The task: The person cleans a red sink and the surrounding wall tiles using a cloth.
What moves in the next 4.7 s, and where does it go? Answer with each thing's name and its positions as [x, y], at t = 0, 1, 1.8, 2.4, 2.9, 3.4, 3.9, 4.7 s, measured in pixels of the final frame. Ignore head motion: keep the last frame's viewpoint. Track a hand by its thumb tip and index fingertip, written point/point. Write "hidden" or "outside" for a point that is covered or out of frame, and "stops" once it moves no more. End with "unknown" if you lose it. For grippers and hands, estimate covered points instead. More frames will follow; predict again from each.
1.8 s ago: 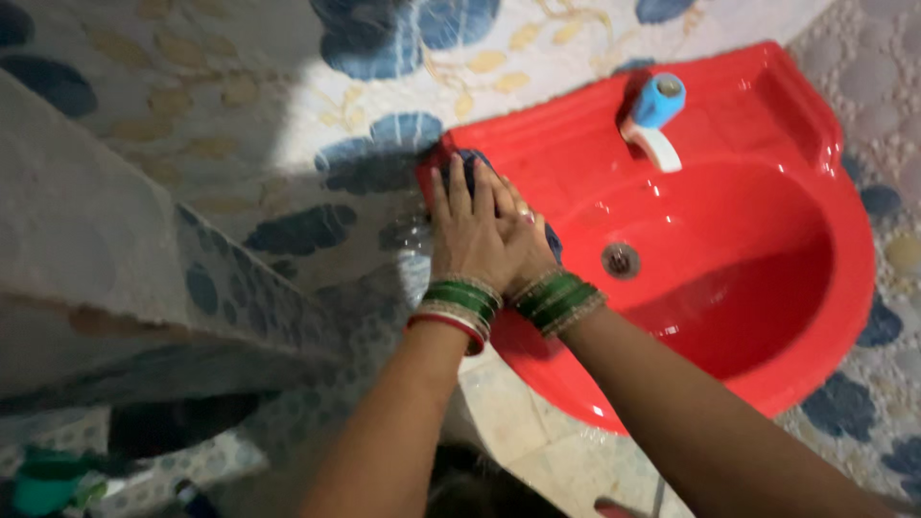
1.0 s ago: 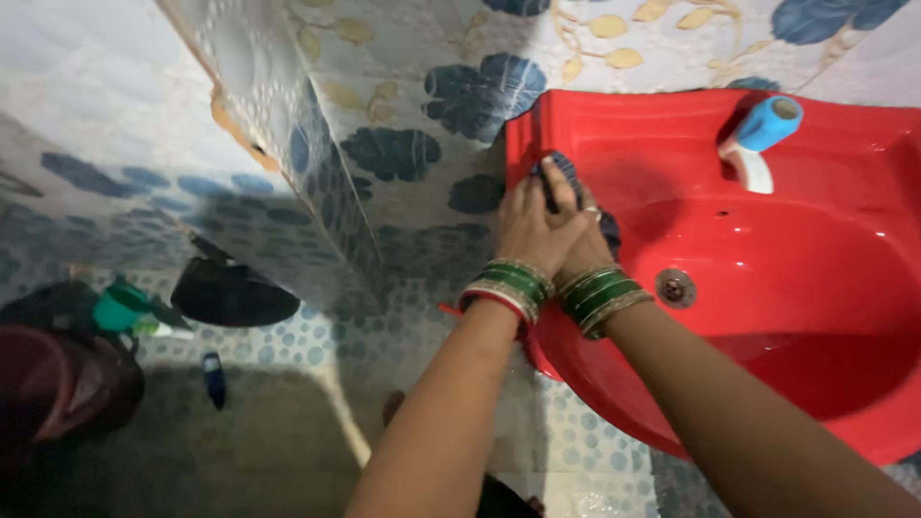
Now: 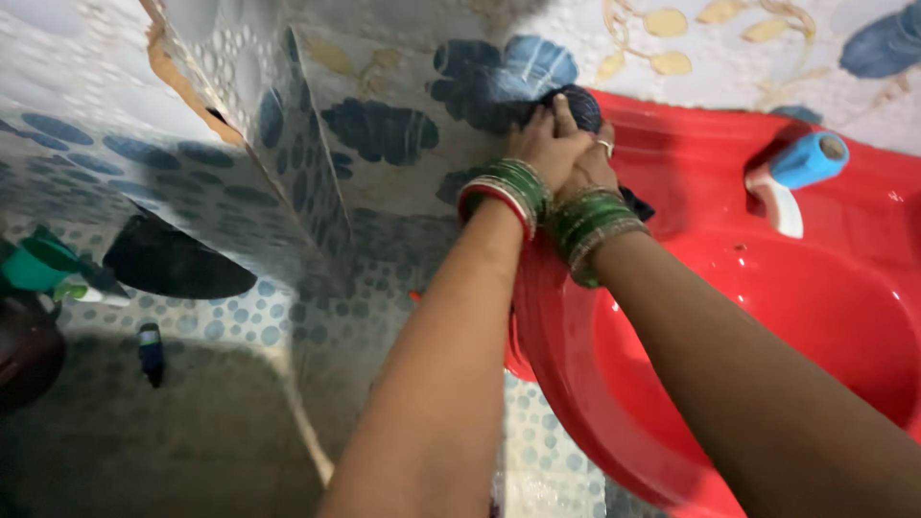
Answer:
dark blue checked cloth: [583, 132] [568, 223] [628, 136] [598, 115] [533, 192] [533, 197] [552, 241] [602, 263]
left hand: [593, 136]/[555, 100] [573, 223]/[527, 178] [614, 110]/[597, 73] unknown
right hand: [535, 176]/[528, 127] [531, 233]/[528, 199] [585, 120]/[588, 97] [565, 150]/[570, 128] [532, 209]/[534, 184] [521, 235]/[511, 195] [533, 286]/[525, 245] [599, 331]/[622, 276]

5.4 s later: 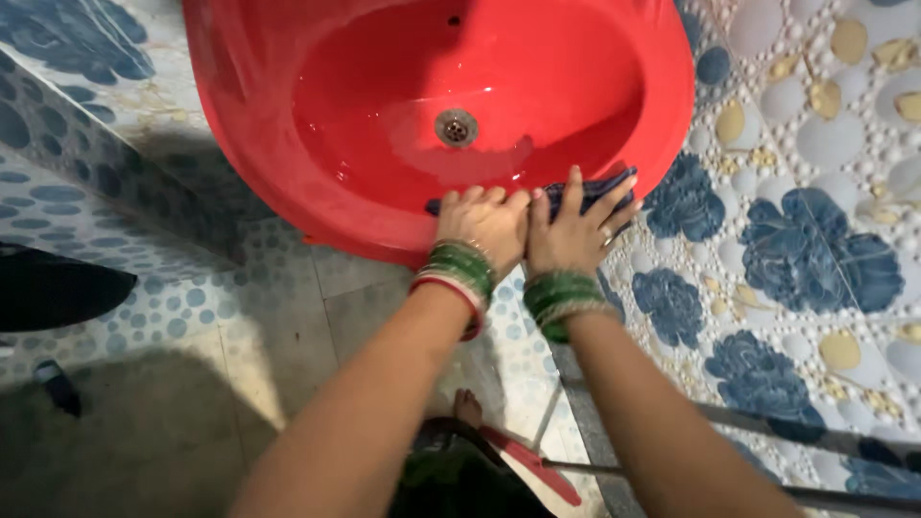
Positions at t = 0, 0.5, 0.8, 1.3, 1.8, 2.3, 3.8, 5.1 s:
dark blue checked cloth: [550, 200] [581, 174] [631, 112] [638, 104] outside outside [686, 25] [670, 68]
left hand: [525, 211]/[521, 197] [552, 181]/[543, 182] [571, 164]/[562, 167] [599, 127]/[603, 116] [634, 13]/[636, 3] outside [688, 27]/[702, 12] [671, 76]/[689, 62]
right hand: [536, 204]/[571, 178] [567, 168]/[653, 136] [577, 150]/[649, 68] [615, 102]/[703, 60] [640, 8]/outside outside [635, 57]/[693, 33] [650, 109]/[710, 88]

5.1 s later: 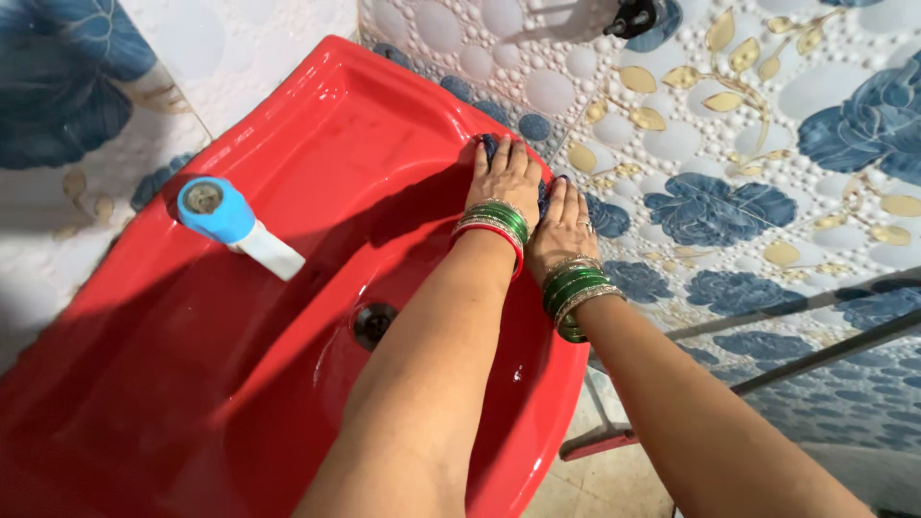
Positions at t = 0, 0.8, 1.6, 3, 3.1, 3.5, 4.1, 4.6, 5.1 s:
dark blue checked cloth: [524, 176] [533, 181] [525, 169] [543, 211] [535, 198] [519, 181] [564, 253] [548, 228] [525, 194]
left hand: [530, 183]/[530, 155] [553, 191]/[542, 175] [547, 176]/[535, 164] [562, 225]/[560, 193] [556, 212]/[549, 183] [539, 196]/[532, 168] [567, 272]/[573, 236] [555, 245]/[559, 208] [537, 215]/[537, 177]
right hand: [537, 220]/[566, 171] [528, 234]/[558, 187] [516, 216]/[548, 163] [534, 260]/[573, 207] [527, 249]/[563, 196] [516, 234]/[543, 185] [546, 303]/[589, 254] [536, 273]/[578, 220] [517, 250]/[548, 189]

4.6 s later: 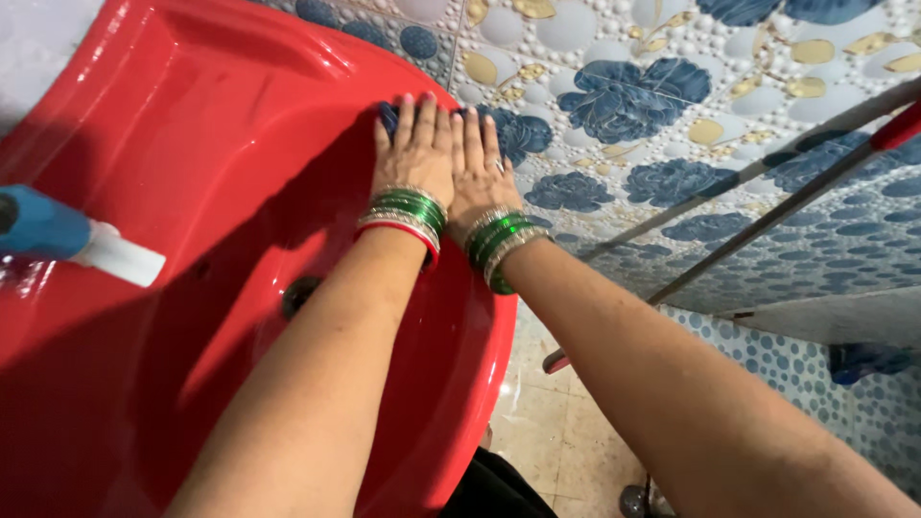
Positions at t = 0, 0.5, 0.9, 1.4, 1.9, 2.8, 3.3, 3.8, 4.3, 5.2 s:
dark blue checked cloth: [432, 132] [398, 98] [426, 152] [419, 125] [368, 74] [453, 174] [173, 31] [71, 72] [110, 35] [354, 104]
left hand: [446, 149]/[441, 105] [419, 120]/[410, 74] [435, 179]/[429, 121] [435, 144]/[426, 103] [397, 86]/[382, 46] [441, 170]/[438, 127] [146, 20]/outside [99, 126]/outside [149, 101]/[91, 34] [391, 173]/[350, 99]
right hand: [431, 188]/[460, 114] [407, 166]/[422, 85] [431, 208]/[444, 136] [424, 180]/[435, 107] [386, 141]/[393, 56] [436, 220]/[450, 151] outside/[181, 1] [133, 74]/[134, 1] [145, 88]/[79, 18] [370, 152]/[350, 83]

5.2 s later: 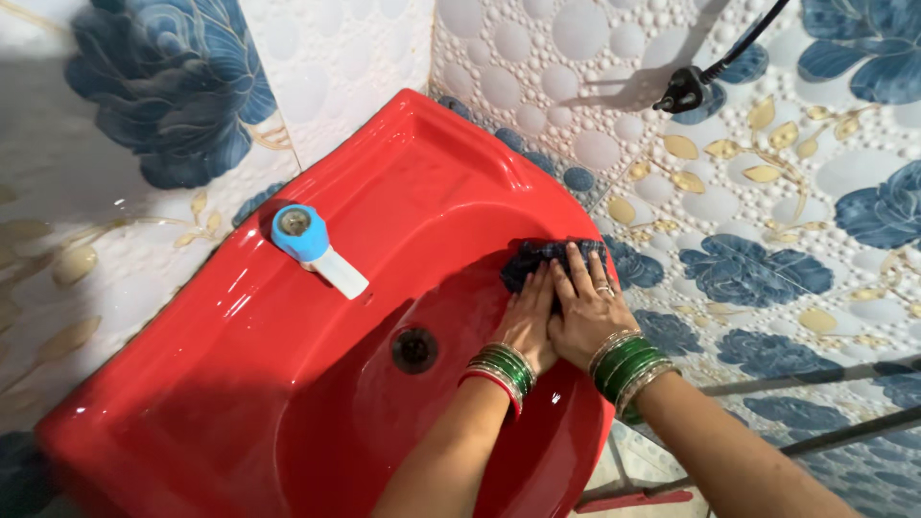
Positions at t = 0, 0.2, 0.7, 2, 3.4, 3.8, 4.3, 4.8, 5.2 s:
dark blue checked cloth: [553, 270] [539, 257] [515, 277] [477, 372] [390, 360] [360, 390] [419, 306] [349, 391] [384, 346]
left hand: [558, 327]/[546, 264] [562, 303]/[541, 252] [544, 324]/[527, 283] [470, 399]/[472, 358] [379, 419]/[393, 364] [334, 465]/[363, 404] [390, 367]/[420, 321] [337, 466]/[352, 407] [362, 417]/[385, 363]
right hand: [557, 310]/[559, 257] [550, 294]/[541, 241] [515, 312]/[497, 275] [460, 409]/[476, 361] [377, 413]/[388, 366] [342, 462]/[367, 401] [390, 352]/[429, 314] [332, 442]/[343, 399] [367, 386]/[386, 350]

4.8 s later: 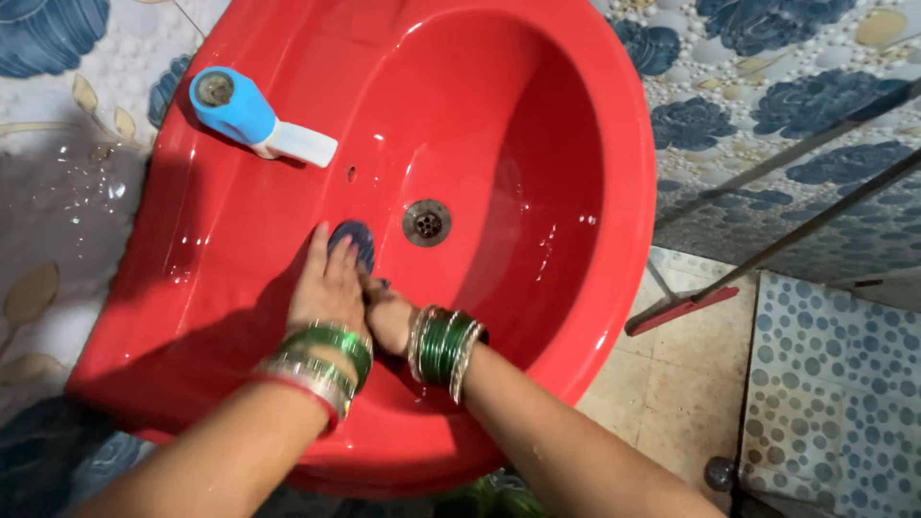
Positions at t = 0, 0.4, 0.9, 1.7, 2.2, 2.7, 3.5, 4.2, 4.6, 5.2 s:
dark blue checked cloth: [353, 256] [372, 199] [414, 111] [430, 332] [495, 176] [461, 150] [369, 276] [242, 248] [289, 160] [226, 289]
left hand: [364, 323]/[359, 267] [373, 272]/[377, 213] [398, 182]/[415, 118] [467, 355]/[452, 330] [521, 214]/[504, 169] [498, 184]/[474, 145] [419, 310]/[413, 270] [280, 302]/[255, 234] [292, 219]/[274, 162] [257, 358]/[233, 269]
right hand: [359, 312]/[353, 270] [372, 249]/[380, 209] [406, 160]/[432, 110] [463, 359]/[469, 347] [505, 203]/[499, 164] [488, 175]/[477, 138] [394, 322]/[409, 298] [257, 284]/[248, 242] [277, 204]/[274, 161] [243, 329]/[234, 274]

